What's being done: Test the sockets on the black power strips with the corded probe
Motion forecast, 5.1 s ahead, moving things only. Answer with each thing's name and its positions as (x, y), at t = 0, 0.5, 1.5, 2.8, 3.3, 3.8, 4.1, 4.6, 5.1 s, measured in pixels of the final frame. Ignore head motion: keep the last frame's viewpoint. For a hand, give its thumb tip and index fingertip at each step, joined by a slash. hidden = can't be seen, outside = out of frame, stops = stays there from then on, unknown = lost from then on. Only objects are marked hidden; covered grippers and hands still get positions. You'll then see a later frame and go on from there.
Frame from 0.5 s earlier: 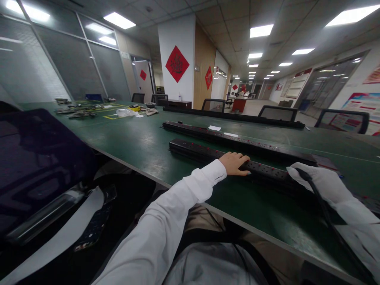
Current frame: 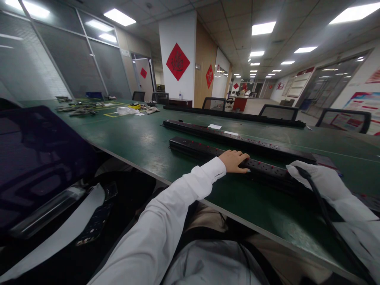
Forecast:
black corded probe plug: hidden (305, 174) hidden (286, 173) stops
long black power strip: (285, 177) (299, 178) (320, 188) (322, 190) (324, 190) stops

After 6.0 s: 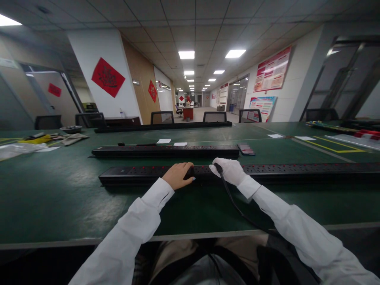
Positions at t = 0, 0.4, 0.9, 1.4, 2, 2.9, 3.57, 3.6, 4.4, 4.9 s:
black corded probe plug: (219, 169) (219, 169) (219, 169) (220, 169) (219, 168) (219, 168) (225, 167) (227, 167) (241, 158) (225, 164)
long black power strip: (242, 173) (242, 172) (242, 172) (242, 171) (242, 171) (241, 171) (247, 171) (248, 171) (257, 172) (256, 171)
right hand: (213, 165)/(216, 165) (213, 165)/(216, 165) (213, 165)/(217, 165) (214, 165)/(217, 165) (213, 168)/(216, 165) (213, 168)/(215, 165) (222, 169)/(222, 166) (223, 168)/(223, 166) (229, 155)/(229, 157) (216, 161)/(218, 163)

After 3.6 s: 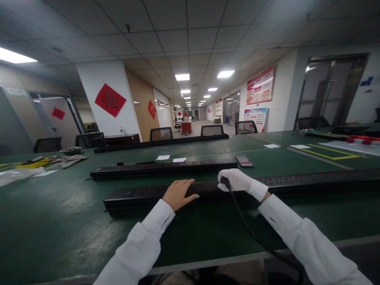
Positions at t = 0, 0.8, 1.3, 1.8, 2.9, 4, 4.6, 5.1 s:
black corded probe plug: (226, 182) (237, 173) (223, 180) (221, 184) stops
long black power strip: (246, 186) (255, 186) stops
right hand: (222, 184)/(222, 181) (225, 170)/(227, 172) (213, 177)/(216, 179) (213, 183)/(216, 181) (215, 182)/(218, 182) (218, 183)/(213, 184) (221, 184)/(215, 185) (221, 184)/(216, 185)

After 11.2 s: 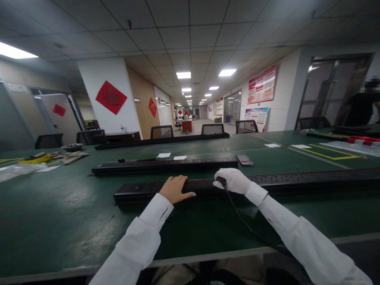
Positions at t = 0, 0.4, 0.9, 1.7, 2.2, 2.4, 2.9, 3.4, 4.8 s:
black corded probe plug: (222, 181) (222, 182) (230, 179) (230, 182) (231, 173) (226, 177) (216, 182) (219, 184) (220, 183)
long black power strip: (254, 183) (254, 183) (259, 184) (261, 183) (261, 183) (261, 184) (260, 183) (261, 182) (258, 182)
right hand: (217, 182)/(218, 180) (217, 182)/(218, 179) (223, 180)/(224, 179) (222, 176)/(226, 178) (223, 167)/(224, 169) (216, 173)/(218, 175) (211, 177)/(212, 178) (212, 180)/(214, 180) (213, 181)/(214, 180)

